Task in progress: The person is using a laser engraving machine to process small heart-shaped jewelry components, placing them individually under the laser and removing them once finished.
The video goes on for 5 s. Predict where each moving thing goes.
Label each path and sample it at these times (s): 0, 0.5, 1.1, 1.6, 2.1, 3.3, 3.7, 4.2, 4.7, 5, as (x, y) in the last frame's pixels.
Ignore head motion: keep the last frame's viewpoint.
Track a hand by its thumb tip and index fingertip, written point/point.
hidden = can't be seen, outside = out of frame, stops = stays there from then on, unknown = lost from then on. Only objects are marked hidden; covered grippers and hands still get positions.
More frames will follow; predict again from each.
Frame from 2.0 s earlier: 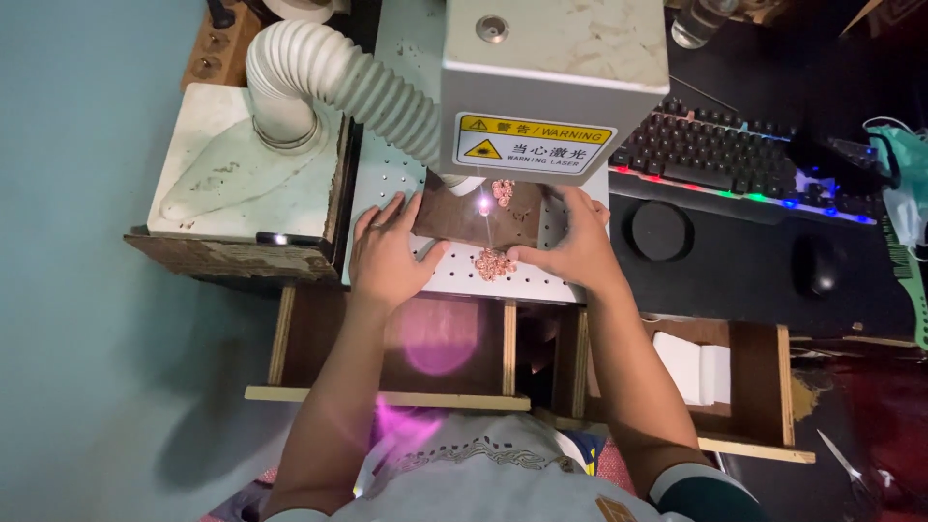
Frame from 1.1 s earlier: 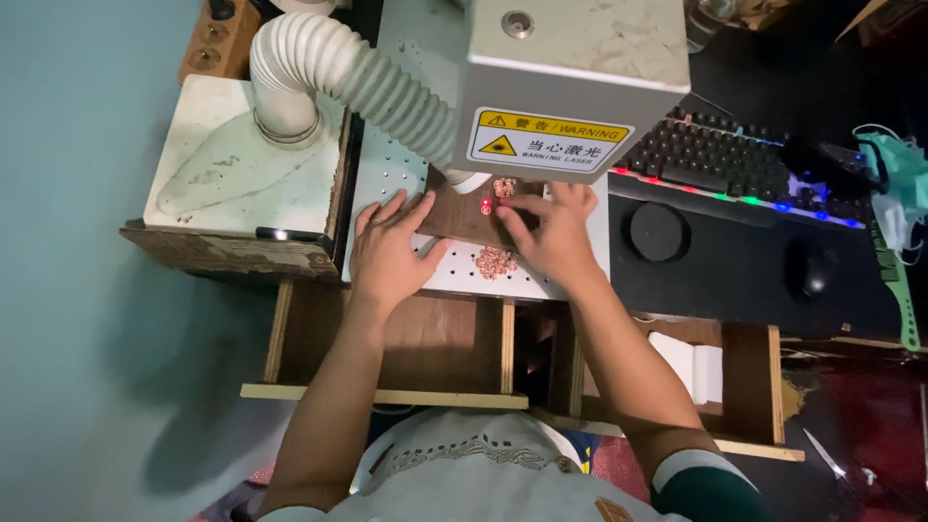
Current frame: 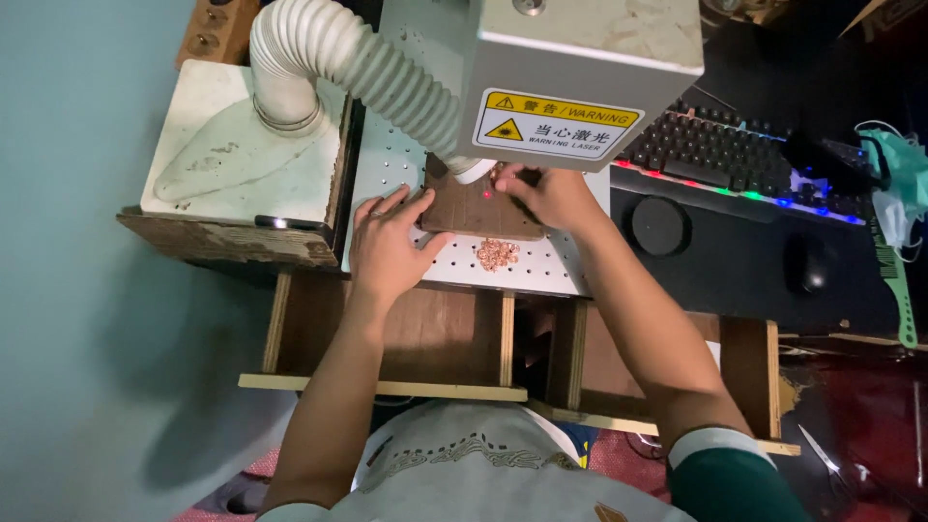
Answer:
small rose-gold heart charm: (494, 175) (501, 212) (508, 254) (519, 249) (499, 269) (481, 210) (481, 199) stops
left hand: (446, 236)/(429, 192) (444, 236)/(429, 192) (444, 232)/(429, 188) (453, 237)/(441, 237) (494, 261)/(498, 255) (441, 211)/(423, 198) stops
right hand: (492, 180)/(499, 178) (525, 162)/(525, 157) (515, 259)/(514, 253) (525, 248)/(524, 245) (494, 273)/(500, 264) (485, 212)/(487, 210) (488, 199)/(489, 194) (506, 194)/(500, 188) (496, 206)/(493, 206) (499, 204)/(492, 209)

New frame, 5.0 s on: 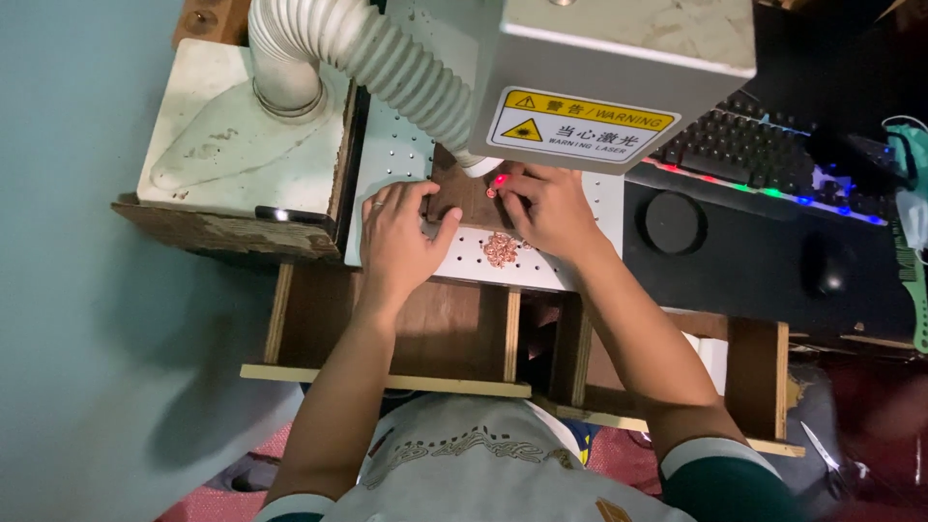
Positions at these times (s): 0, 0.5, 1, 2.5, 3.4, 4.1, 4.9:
small rose-gold heart charm: (492, 191) (537, 188) (533, 195) (506, 255) (498, 222) (496, 195) (495, 194)
left hand: (454, 211)/(435, 190) (461, 219)/(426, 174) (463, 220)/(430, 175) (509, 261)/(485, 231) (468, 209)/(455, 196) (461, 209)/(450, 183) (458, 209)/(449, 183)
right hand: (509, 197)/(502, 202) (546, 193)/(537, 184) (541, 191)/(536, 181) (508, 254)/(505, 255) (501, 217)/(496, 216) (504, 191)/(501, 187) (505, 198)/(498, 195)

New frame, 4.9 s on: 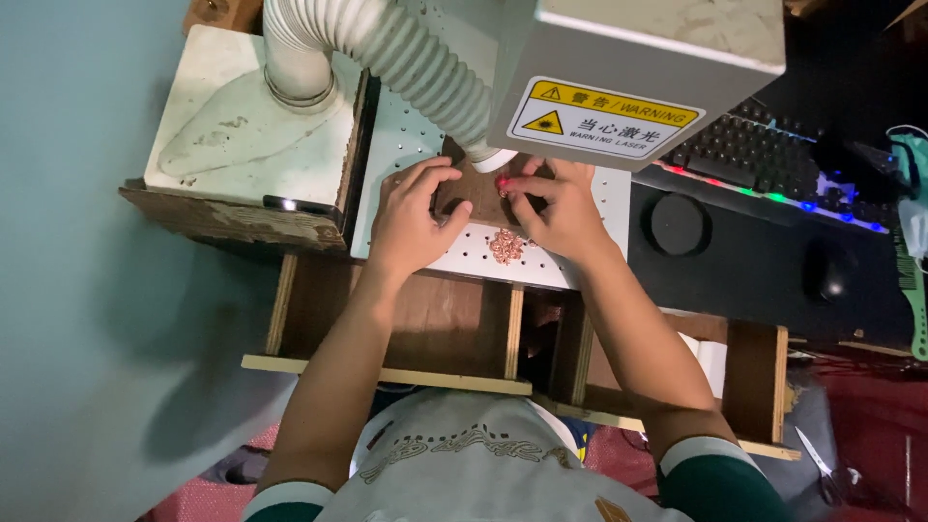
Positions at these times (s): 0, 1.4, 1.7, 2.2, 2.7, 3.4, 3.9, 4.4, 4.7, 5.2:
left hand: (466, 204)/(458, 177) (477, 227)/(443, 156) (475, 231)/(438, 154) (479, 225)/(440, 150) (479, 225)/(438, 153) (477, 228)/(436, 150) (480, 226)/(433, 150) (479, 232)/(431, 149) (483, 218)/(418, 149) (428, 187)/(426, 171)
right hand: (513, 194)/(506, 192) (529, 240)/(550, 176) (524, 240)/(548, 179) (525, 239)/(548, 180) (527, 240)/(549, 180) (526, 240)/(554, 179) (526, 237)/(560, 171) (529, 237)/(563, 170) (551, 194)/(553, 169) (505, 187)/(503, 185)

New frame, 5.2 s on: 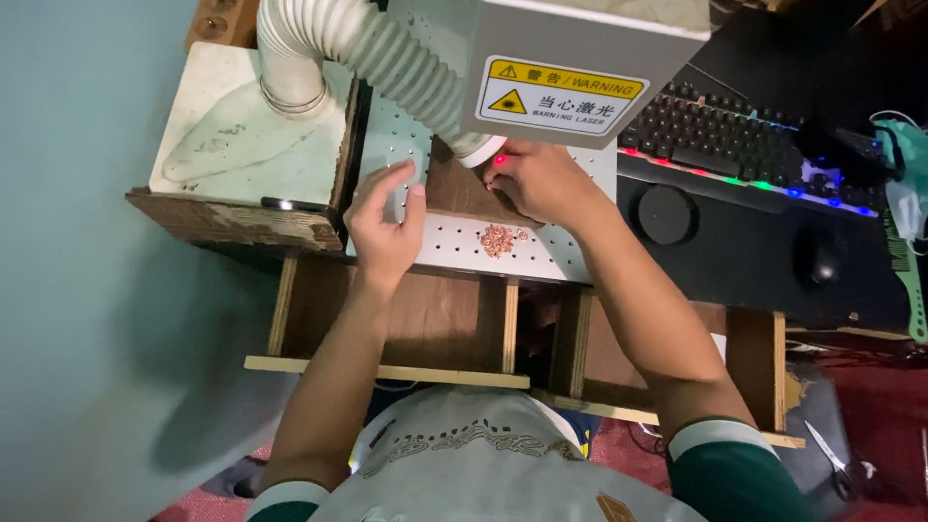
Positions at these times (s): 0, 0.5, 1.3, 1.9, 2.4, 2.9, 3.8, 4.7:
small rose-gold heart charm: (487, 183) (485, 201) (539, 285) (548, 306) (531, 296) hidden hidden hidden
left hand: (418, 183)/(414, 167) (495, 211)/(482, 179) (537, 292)/(483, 263) (545, 310)/(483, 281) (537, 307)/(485, 265) (444, 190)/(426, 177) (450, 197)/(434, 180) (506, 244)/(505, 227)
right hand: (494, 183)/(492, 182) (490, 209)/(490, 208) (533, 288)/(541, 280) (544, 306)/(550, 301) (537, 295)/(541, 291) (539, 139)/(532, 123) (530, 247)/(525, 241) (521, 235)/(513, 237)

